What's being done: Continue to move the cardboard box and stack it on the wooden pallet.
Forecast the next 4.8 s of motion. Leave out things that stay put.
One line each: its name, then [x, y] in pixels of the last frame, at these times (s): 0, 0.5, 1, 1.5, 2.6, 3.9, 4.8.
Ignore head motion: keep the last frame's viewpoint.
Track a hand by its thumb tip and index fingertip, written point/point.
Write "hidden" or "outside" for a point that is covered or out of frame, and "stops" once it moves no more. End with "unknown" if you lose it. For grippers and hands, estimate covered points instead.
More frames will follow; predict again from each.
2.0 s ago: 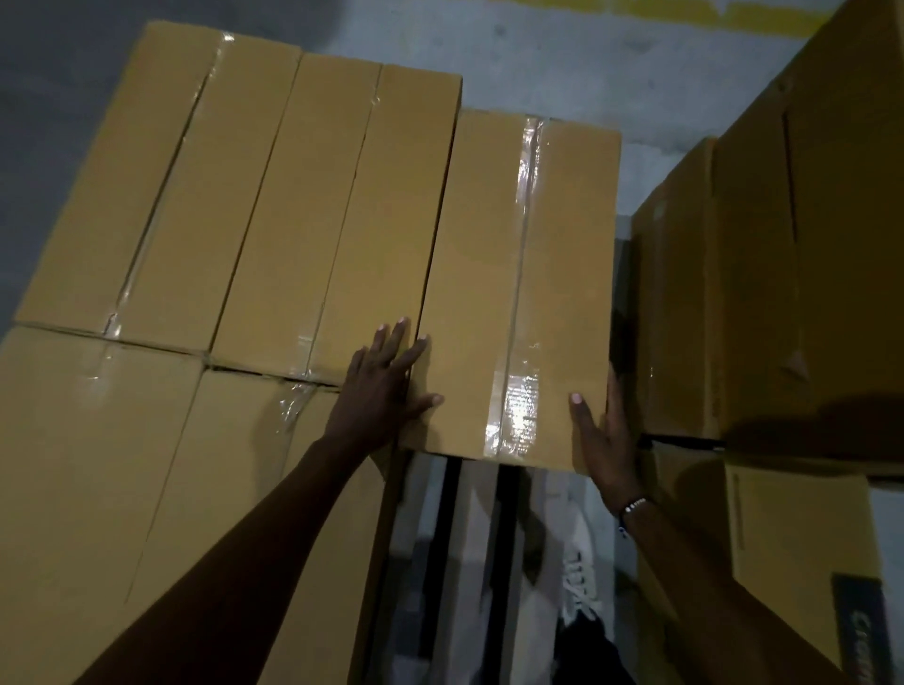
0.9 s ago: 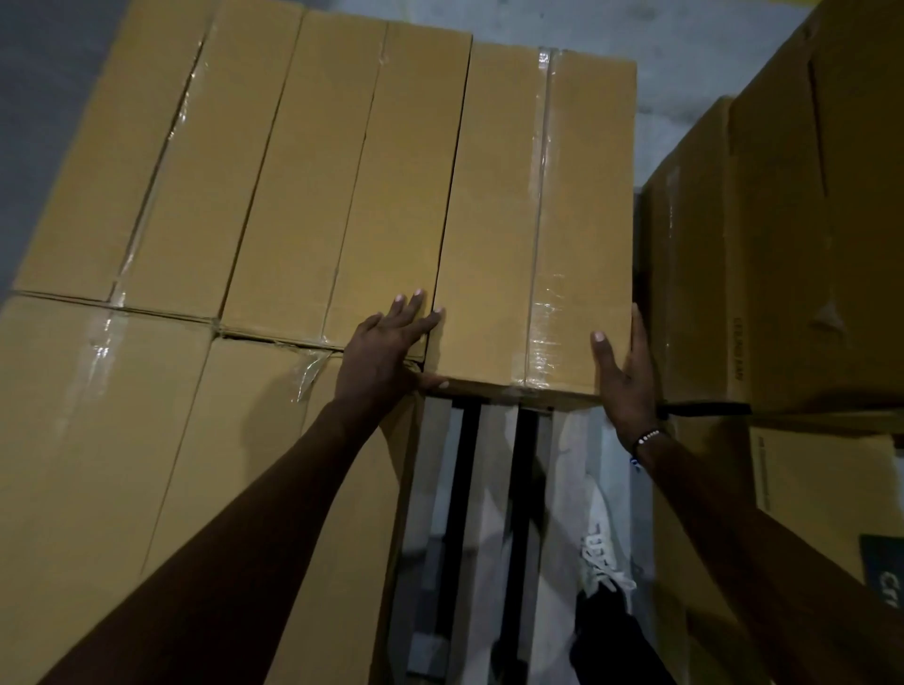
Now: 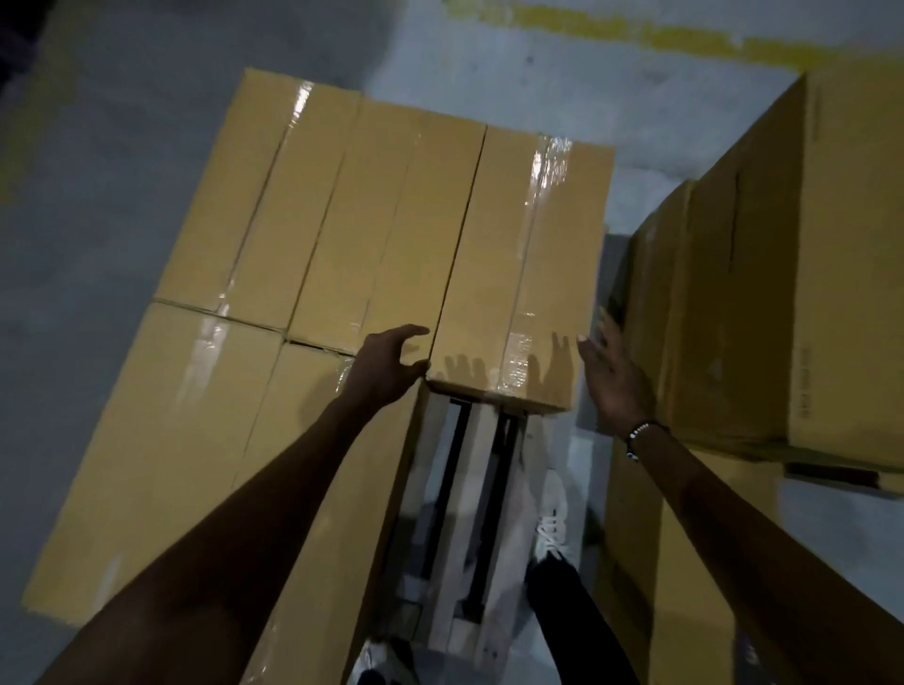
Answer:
left hand: [427, 368]/[423, 330] [367, 555]/[365, 476] unknown
right hand: [581, 337]/[600, 310] outside unknown

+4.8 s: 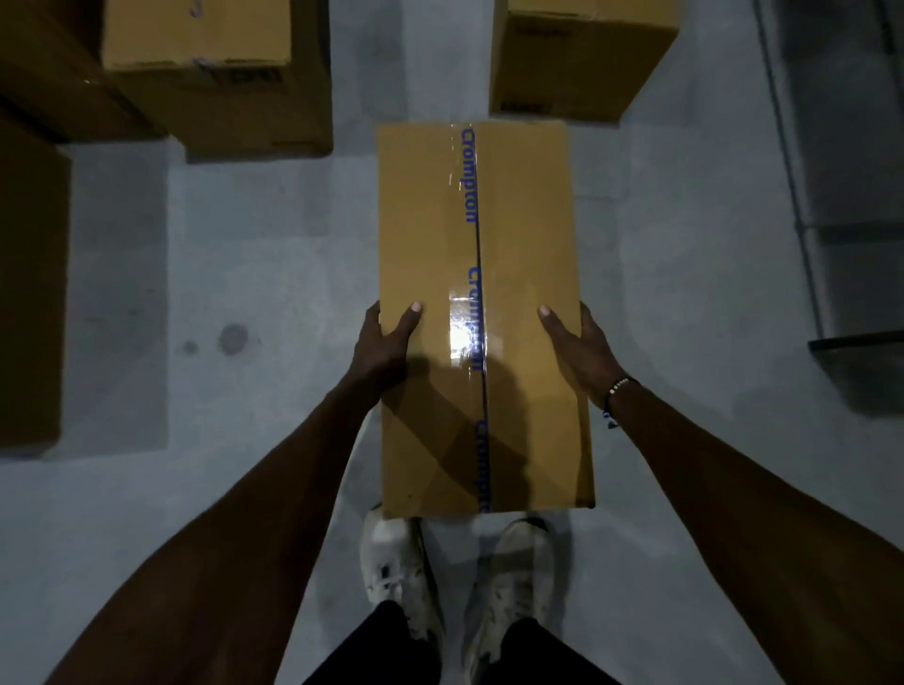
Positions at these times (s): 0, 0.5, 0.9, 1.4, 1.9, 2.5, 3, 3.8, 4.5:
cardboard box with blue-lettered Crompton tape: [483, 318] [487, 240] hidden hidden hidden hidden hidden hidden hidden
left hand: [420, 302]/[391, 301] [319, 169]/[285, 195] unknown
right hand: [541, 306]/[558, 296] [624, 139]/[621, 147] unknown

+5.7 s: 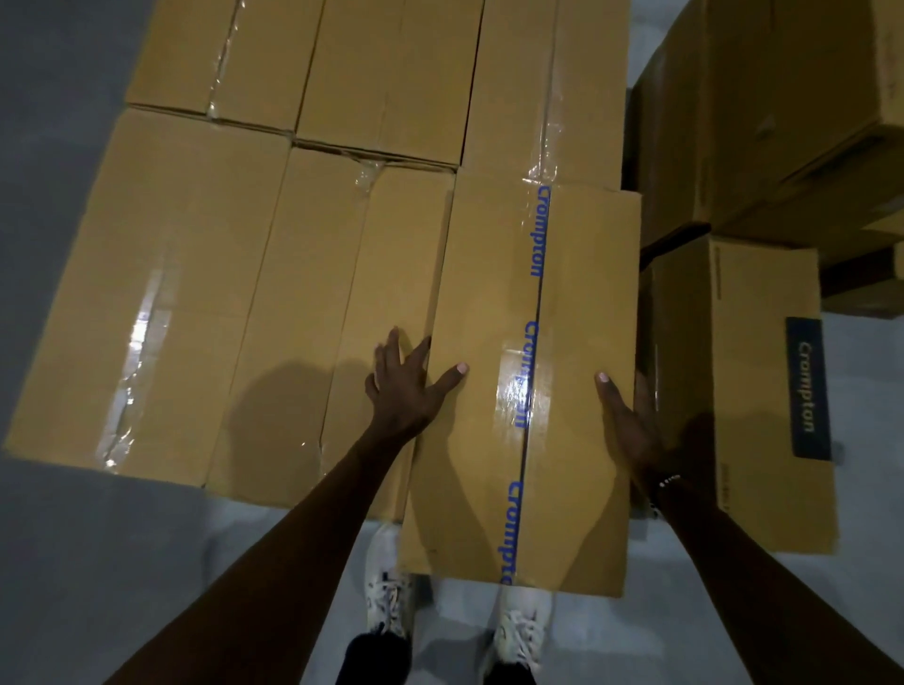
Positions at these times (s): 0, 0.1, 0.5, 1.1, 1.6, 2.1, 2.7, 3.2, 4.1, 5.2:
cardboard box with blue-lettered Crompton tape: [528, 379] [524, 371] [517, 362] [516, 355] [520, 343] [522, 337] [480, 319] stops
left hand: [464, 365]/[425, 338] [458, 364]/[428, 336] [450, 371]/[429, 345] [429, 462]/[424, 423] [424, 541]/[409, 460] [420, 535]/[411, 458] outside/[396, 632] unknown
right hand: [603, 373]/[618, 361] [596, 366]/[614, 356] [585, 363]/[601, 349] [572, 442]/[598, 417] [580, 492]/[592, 470] [572, 485]/[596, 463] outside unknown

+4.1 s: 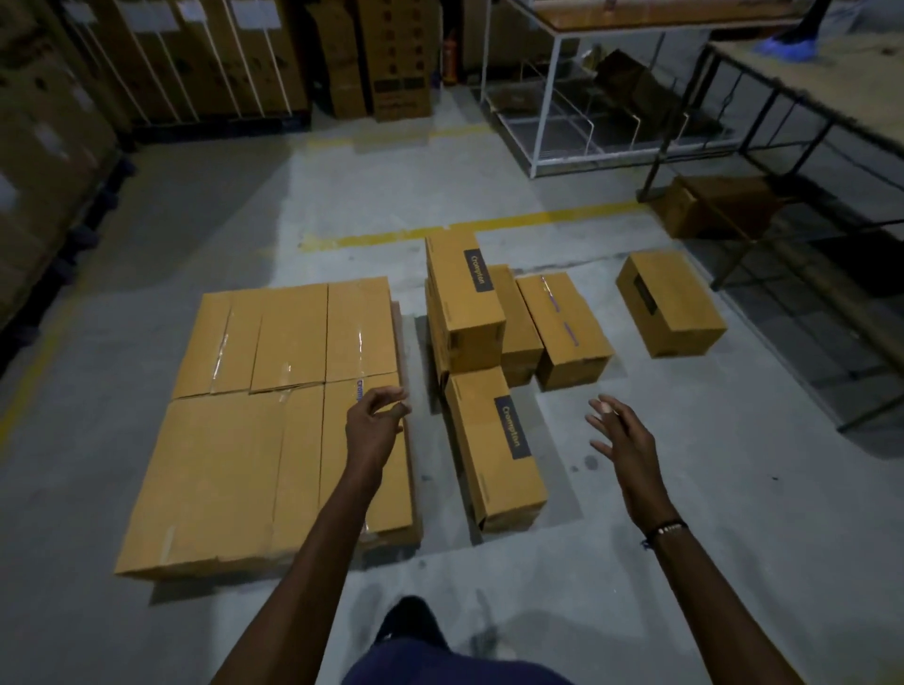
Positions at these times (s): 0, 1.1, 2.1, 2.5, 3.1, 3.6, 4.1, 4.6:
cardboard box with dark Crompton label: [465, 297] [465, 297] [465, 297] [462, 291] [452, 297] [447, 297] [442, 302] [439, 302]
left hand: [404, 405]/[403, 393] [414, 253]/[414, 247] [465, 241]/[455, 241] [473, 275]/[456, 267] [480, 274]/[450, 268] [473, 272]/[439, 270] [466, 274]/[433, 271] [460, 273]/[433, 267]
right hand: [602, 410]/[596, 398] [524, 238]/[525, 238] [508, 234]/[507, 239] [495, 276]/[494, 277] [482, 277]/[480, 275] [470, 273]/[472, 272] [472, 286]/[475, 293] [471, 286]/[479, 299]

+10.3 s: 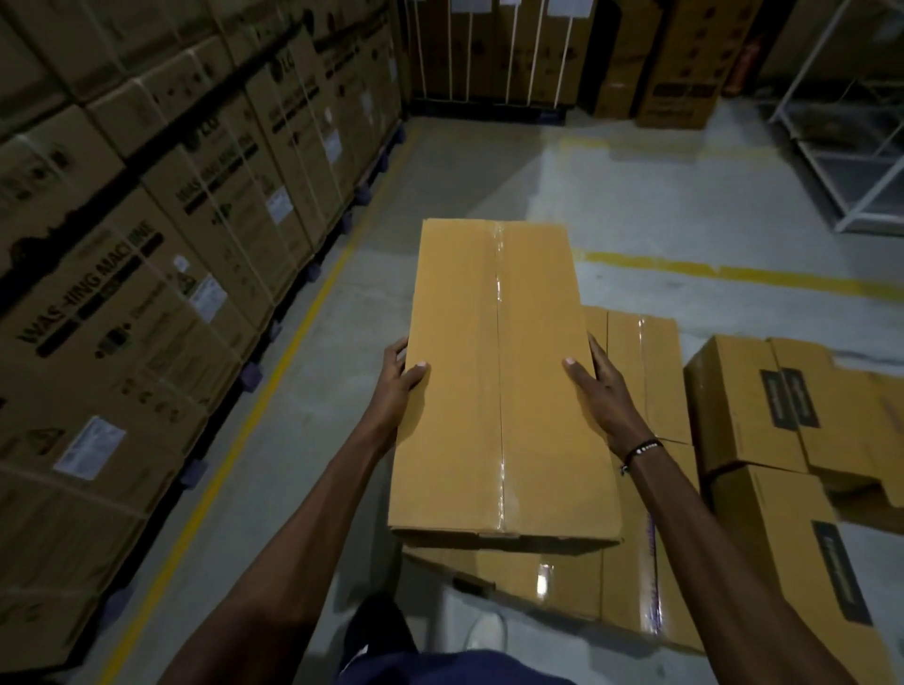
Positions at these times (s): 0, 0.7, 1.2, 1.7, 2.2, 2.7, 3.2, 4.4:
cardboard box with dark Crompton label: [500, 381] [514, 323] [509, 334] [507, 355] [500, 351] [494, 335] [495, 319] [497, 311]
left hand: [425, 365]/[413, 344] [468, 303]/[458, 292] [478, 322]/[466, 312] [477, 350]/[466, 337] [468, 374]/[457, 359] [464, 359]/[451, 343] [467, 339]/[454, 326] [467, 341]/[457, 328]
right hand: [564, 357]/[585, 332] [558, 320]/[581, 311] [543, 335]/[559, 326] [536, 360]/[552, 352] [525, 384]/[543, 379] [518, 368]/[539, 364] [519, 347]/[536, 340] [520, 350]/[536, 349]

